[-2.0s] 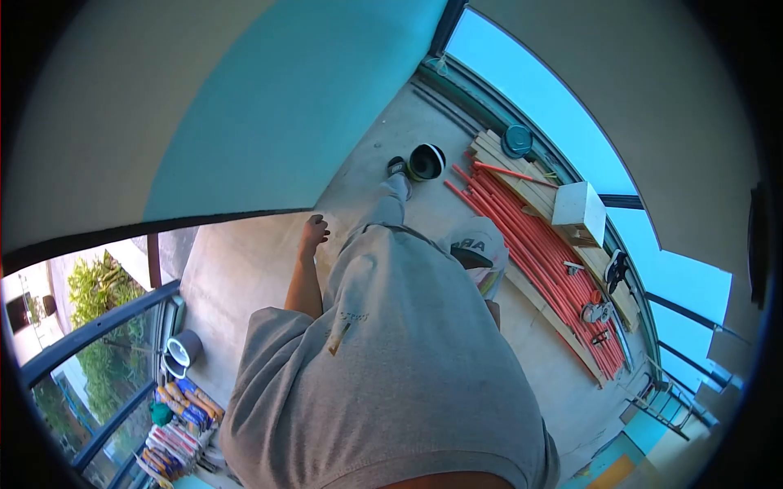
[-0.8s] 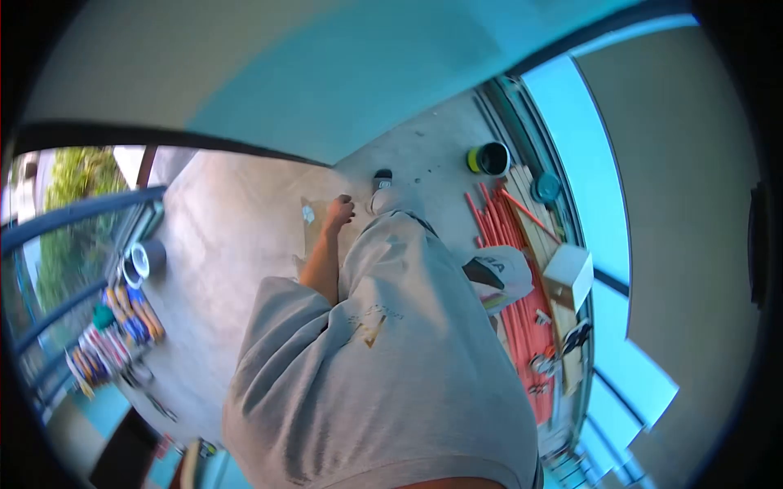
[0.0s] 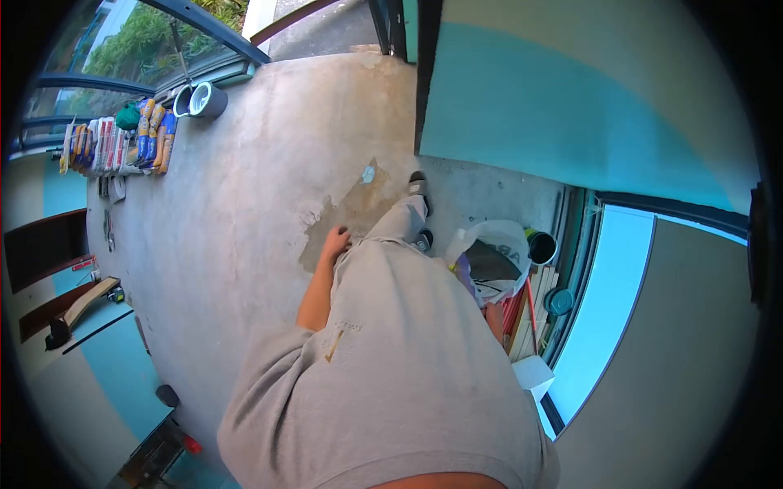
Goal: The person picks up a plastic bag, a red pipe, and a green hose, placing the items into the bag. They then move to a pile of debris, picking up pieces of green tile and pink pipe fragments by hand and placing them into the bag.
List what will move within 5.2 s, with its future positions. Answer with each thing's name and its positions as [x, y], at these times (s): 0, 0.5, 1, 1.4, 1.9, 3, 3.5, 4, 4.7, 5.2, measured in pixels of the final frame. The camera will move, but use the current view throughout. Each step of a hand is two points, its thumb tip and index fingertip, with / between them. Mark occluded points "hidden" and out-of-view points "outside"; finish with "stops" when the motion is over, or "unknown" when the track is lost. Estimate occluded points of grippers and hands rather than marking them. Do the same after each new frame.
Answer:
white printed plastic bag: [491, 259] [472, 238] [467, 253] [419, 215] [238, 178] [114, 274] [98, 264] [86, 262] [90, 277] [86, 274]
left hand: [348, 234]/[347, 226] [325, 237]/[324, 231] [329, 258]/[328, 256] [310, 256]/[311, 253] [205, 244]/[202, 240] [132, 301]/[128, 306] [109, 283]/[106, 280] [91, 277]/[89, 277] [88, 287]/[88, 290] [84, 279]/[84, 281]
right hand: [489, 302]/[486, 302] [480, 277]/[479, 277] [490, 301]/[492, 294] [430, 242]/[432, 242] [235, 214]/[239, 210] [106, 249]/[105, 252] [91, 251]/[90, 251] [80, 248]/[80, 246] [92, 234]/[96, 229] [85, 231]/[89, 229]

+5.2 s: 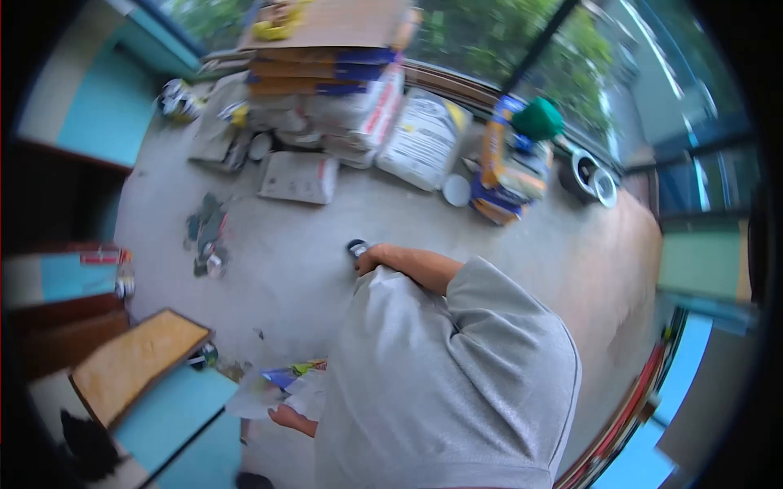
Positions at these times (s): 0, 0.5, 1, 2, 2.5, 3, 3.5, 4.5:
white printed plastic bag: [281, 389] [227, 343] [190, 341] [185, 341] [190, 299] stops
long green tile piece: [209, 232] [209, 232] [209, 232] [209, 232] [209, 232] [205, 233] [173, 258] [163, 283]
left hand: [280, 407]/[269, 406] [236, 376]/[227, 374] [190, 364]/[188, 364] [185, 347]/[182, 351] [187, 298]/[184, 301] [189, 299]/[186, 301] [186, 305]/[184, 306] [187, 307]/[183, 308]
right hand: [363, 280]/[360, 274] [290, 248]/[298, 248] [204, 229]/[208, 224] [194, 237]/[197, 234] [209, 229]/[208, 225] [218, 218]/[210, 219] [182, 231]/[177, 234] [183, 278]/[179, 282]

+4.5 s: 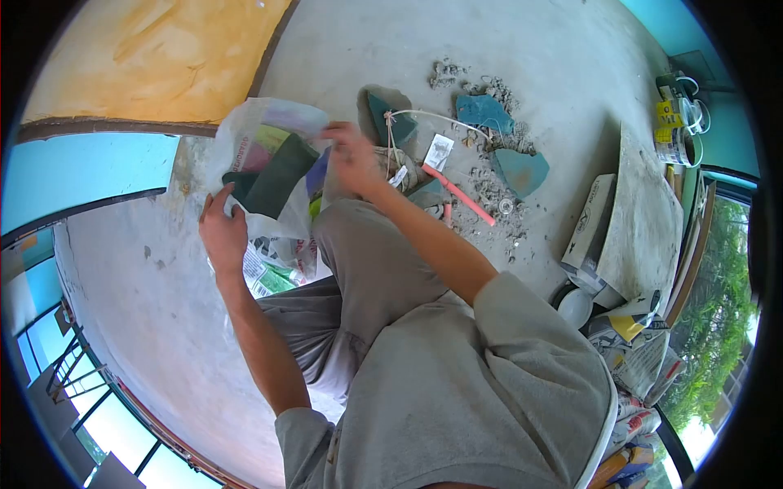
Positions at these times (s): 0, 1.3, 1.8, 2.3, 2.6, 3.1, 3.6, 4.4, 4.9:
white printed plastic bag: [272, 196] [268, 193] [268, 193] [267, 195] [265, 212] [269, 192] [300, 196] [307, 187] [319, 183]
dirty beige rag with tile scrap: [396, 169] [386, 174] [431, 170] [423, 111] [302, 129] hidden hidden [296, 176] [296, 176]
rounded green tile piece: [521, 171] [521, 171] [521, 171] [521, 171] [521, 171] [521, 171] [521, 171] [530, 178] [433, 105]
thin pale plastic strap: [428, 115] [428, 115] [421, 137] [404, 150] [363, 181] [451, 178] [451, 178] [451, 178] [472, 124]
left hand: [233, 207]/[230, 183] [242, 198]/[238, 176] [246, 193]/[243, 170] [250, 191]/[246, 166] [246, 191]/[239, 165] [238, 200]/[226, 174] [264, 191]/[258, 165] [289, 184]/[287, 156] [295, 180]/[288, 152]
right hand: [337, 154]/[324, 138] [416, 200]/[415, 173] [471, 193]/[465, 177] [492, 147]/[482, 129] [368, 134]/[346, 124] [255, 184]/[232, 179] [471, 158]/[489, 135] [496, 176]/[510, 149] [424, 103]/[453, 101]

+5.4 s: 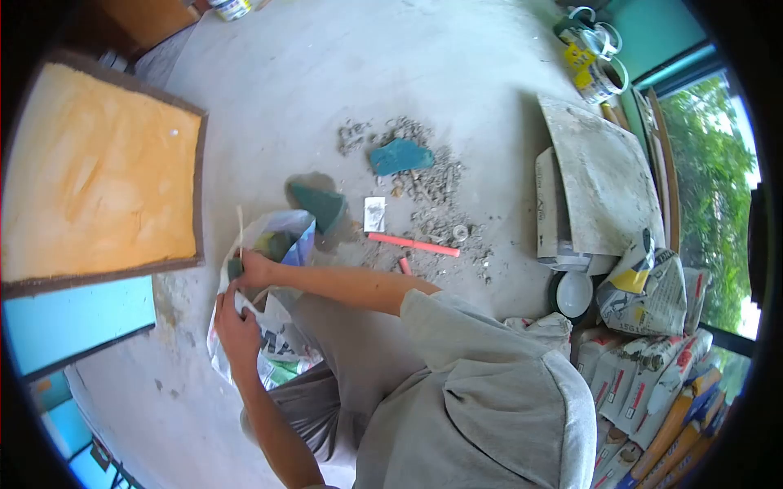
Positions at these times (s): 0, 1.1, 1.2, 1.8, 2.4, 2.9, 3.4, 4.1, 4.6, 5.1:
white printed plastic bag: [267, 303] [245, 314] [242, 315] [241, 319] [242, 319] [239, 330] [265, 299] [272, 295] stops
teal blue tile piece: [401, 158] [388, 162] [369, 162] [310, 198] [316, 196] [275, 225] [291, 212] stops
triangular dark green tile piece: [318, 204] [318, 204] [318, 204] [318, 204] [319, 214] [269, 242] [258, 258] hidden hidden hidden
thin pale plastic strap: [241, 238] [288, 254] [288, 254] [288, 254] [288, 254] [288, 254] [288, 254] [288, 254] [288, 254] hidden
long pink pipe fragment: [414, 244] [414, 244] [414, 244] [414, 244] [414, 244] [414, 244] [414, 244] [390, 241] [336, 191] [307, 234]
short pink pipe fragment: [405, 265] [405, 265] [405, 265] [405, 265] [405, 265] [405, 265] hidden hidden [358, 222] [354, 217]
left hand: [243, 312]/[233, 285] [221, 321]/[210, 298] [219, 320]/[207, 298] [217, 322]/[206, 298] [223, 317]/[211, 294] [239, 298]/[215, 276] [241, 300]/[223, 277] [253, 284]/[237, 261] [260, 283]/[241, 260] [262, 284]/[244, 259]
right hand: [234, 288]/[236, 254] [403, 177]/[414, 160] [376, 180]/[390, 164] [324, 215]/[342, 193] [323, 222]/[334, 206] [299, 225]/[282, 210] [340, 238]/[338, 224] [407, 278]/[412, 265] [367, 216]/[365, 203] [353, 237]/[341, 230]

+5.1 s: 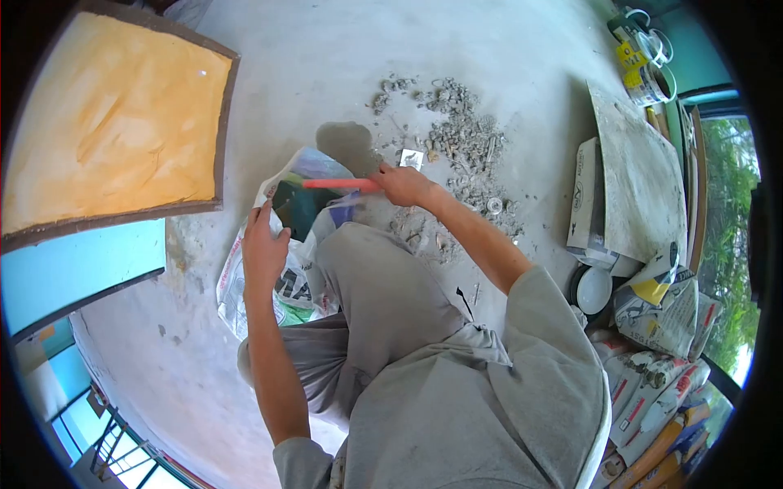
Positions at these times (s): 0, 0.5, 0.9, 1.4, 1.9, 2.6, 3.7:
white printed plastic bag: [291, 242] [306, 233] [290, 238] [286, 241] [281, 237] [282, 242] hidden
long pink pipe fragment: [339, 183] [293, 221] [290, 209] [290, 209] [290, 209] hidden hidden
short pink pipe fragment: [399, 169] [401, 157] [403, 141] [403, 141] hidden hidden hidden
left hand: [285, 231]/[268, 202] [277, 237]/[265, 208] [236, 249]/[225, 220] [240, 248]/[227, 220] [248, 267]/[235, 237] [249, 249]/[239, 218] unknown
right hand: [388, 192]/[375, 183] [302, 222]/[286, 199] [460, 171]/[463, 159] [472, 198]/[472, 184] [337, 134]/[338, 129] [322, 195]/[321, 182] unknown

